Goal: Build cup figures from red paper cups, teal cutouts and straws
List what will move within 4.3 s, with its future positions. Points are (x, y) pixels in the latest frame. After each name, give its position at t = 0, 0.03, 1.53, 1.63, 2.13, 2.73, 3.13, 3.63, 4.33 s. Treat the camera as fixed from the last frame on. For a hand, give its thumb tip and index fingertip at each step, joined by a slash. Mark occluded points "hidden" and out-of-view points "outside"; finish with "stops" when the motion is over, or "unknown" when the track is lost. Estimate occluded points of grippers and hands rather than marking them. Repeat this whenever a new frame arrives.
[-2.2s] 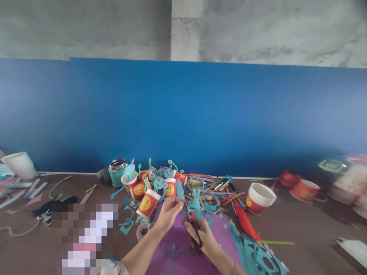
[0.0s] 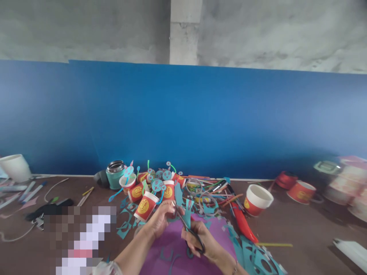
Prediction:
black-handled scissors: (189, 229) (189, 229) (194, 228) (198, 226) (202, 212) (191, 226) stops
small teal paper cutout: (179, 210) (180, 210) (182, 212) (184, 212) (180, 198) stops
left hand: (174, 212)/(175, 212) (174, 212)/(175, 212) (184, 211)/(181, 211) (184, 210)/(180, 208) (181, 205)/(177, 207) (181, 205)/(175, 209) stops
right hand: (183, 235)/(185, 240) (182, 235)/(185, 240) (191, 235)/(190, 241) (196, 222)/(194, 229) (199, 209)/(194, 214) (181, 228)/(183, 228) (182, 226)/(185, 229) (183, 224)/(187, 230) (180, 227)/(186, 231)

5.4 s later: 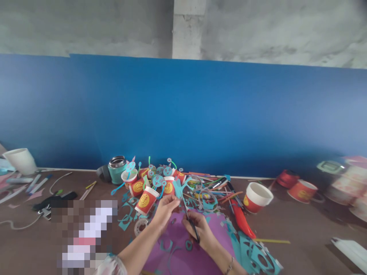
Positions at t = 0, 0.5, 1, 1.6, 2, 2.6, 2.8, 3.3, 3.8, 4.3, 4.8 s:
small teal paper cutout: (179, 193) (179, 193) (179, 193) (179, 194) (180, 194) (182, 199) stops

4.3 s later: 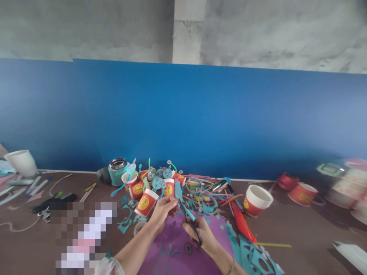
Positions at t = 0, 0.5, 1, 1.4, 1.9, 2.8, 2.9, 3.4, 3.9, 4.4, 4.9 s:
black-handled scissors: (190, 222) (189, 223) (189, 222) (189, 222) (190, 221) (190, 221) (190, 221) (190, 222) (190, 222) (199, 213) (200, 213)
small teal paper cutout: (180, 202) (180, 203) (180, 203) (179, 201) (180, 202) (180, 201) (180, 201) (180, 200) (179, 200) (179, 217) hidden
left hand: (179, 200)/(175, 206) (179, 199)/(175, 206) (180, 201)/(175, 207) (180, 199)/(177, 207) (180, 201)/(178, 207) (181, 200)/(177, 207) (180, 200)/(177, 207) (179, 199)/(176, 206) (178, 198)/(176, 206) (176, 218)/(177, 223) (172, 221)/(175, 212)
right hand: (181, 224)/(186, 230) (180, 224)/(185, 230) (180, 224)/(184, 230) (180, 223)/(185, 228) (180, 224)/(185, 223) (181, 226)/(188, 199) (182, 226)/(188, 199) (182, 226)/(186, 200) (181, 229)/(183, 203) (190, 215)/(197, 211) (197, 217)/(199, 213)

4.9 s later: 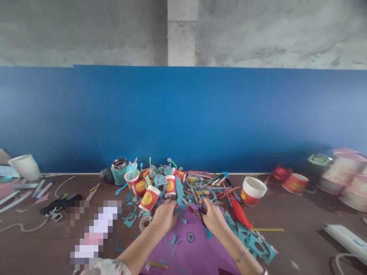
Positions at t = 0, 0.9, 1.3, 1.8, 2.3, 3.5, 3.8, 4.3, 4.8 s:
black-handled scissors: (200, 205) (200, 216) (200, 217) hidden hidden (205, 230) stops
small teal paper cutout: hidden hidden hidden hidden hidden (181, 207) (173, 201) (169, 201) (172, 199)
red paper cup figure with teal face and green straw: (150, 199) (153, 196) (155, 197) (178, 242) outside stops
thin white tape roll: (208, 196) (208, 196) (208, 196) (208, 196) (208, 196) (208, 196) (208, 196) (207, 191) (200, 196)
left hand: (174, 214)/(177, 206) (155, 194)/(151, 180) (157, 198)/(150, 180) (168, 200)/(155, 187) (160, 204)/(158, 195) (178, 208)/(180, 209) (173, 200)/(174, 205) (170, 201)/(168, 206) (172, 201)/(176, 201)
right hand: (198, 210)/(199, 206) (200, 217)/(202, 210) (202, 213)/(201, 209) (176, 216)/(173, 202) (184, 209)/(180, 210) (184, 207)/(182, 215) (204, 205)/(200, 201) (205, 198)/(202, 198) (196, 203)/(196, 206)

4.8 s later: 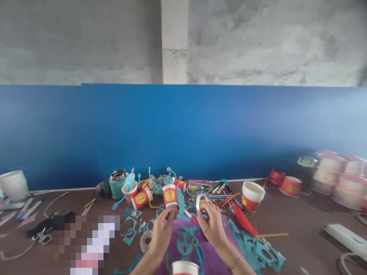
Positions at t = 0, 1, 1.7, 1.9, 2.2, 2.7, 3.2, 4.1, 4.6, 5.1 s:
small teal paper cutout: (174, 209) hidden hidden hidden (182, 214) stops
thin white tape roll: (202, 203) (175, 202) (188, 206) (188, 207) (188, 207) (188, 212) (196, 213) (208, 213) stops
left hand: (174, 211)/(178, 211) (175, 208)/(176, 215) (181, 218)/(182, 206) (181, 219)/(185, 210) (181, 218)/(183, 216) (181, 218)/(182, 222) (181, 218)/(182, 225) (181, 213)/(186, 217) (181, 212)/(184, 208) (182, 214)/(185, 213)
right hand: (199, 211)/(199, 215) (202, 212)/(195, 199) (189, 218)/(184, 221) (188, 219)/(182, 218) (187, 219)/(181, 220) (185, 219)/(184, 228) (185, 217)/(191, 231) (188, 215)/(189, 219) (184, 219)/(186, 225) (186, 223)/(185, 228)

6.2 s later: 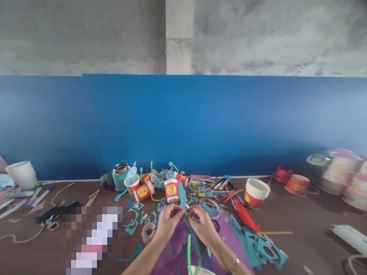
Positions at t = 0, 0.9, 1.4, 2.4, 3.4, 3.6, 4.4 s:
left hand: (185, 211)/(184, 212) (186, 212)/(185, 218) (181, 208)/(181, 216) (182, 214)/(185, 219) (184, 214)/(186, 220) (183, 214)/(186, 220) (184, 219)/(185, 216)
right hand: (188, 216)/(187, 219) (189, 215)/(188, 219) (189, 210)/(188, 211) (187, 212)/(185, 219) (187, 213)/(183, 217) (190, 215)/(187, 219) (190, 213)/(188, 216)

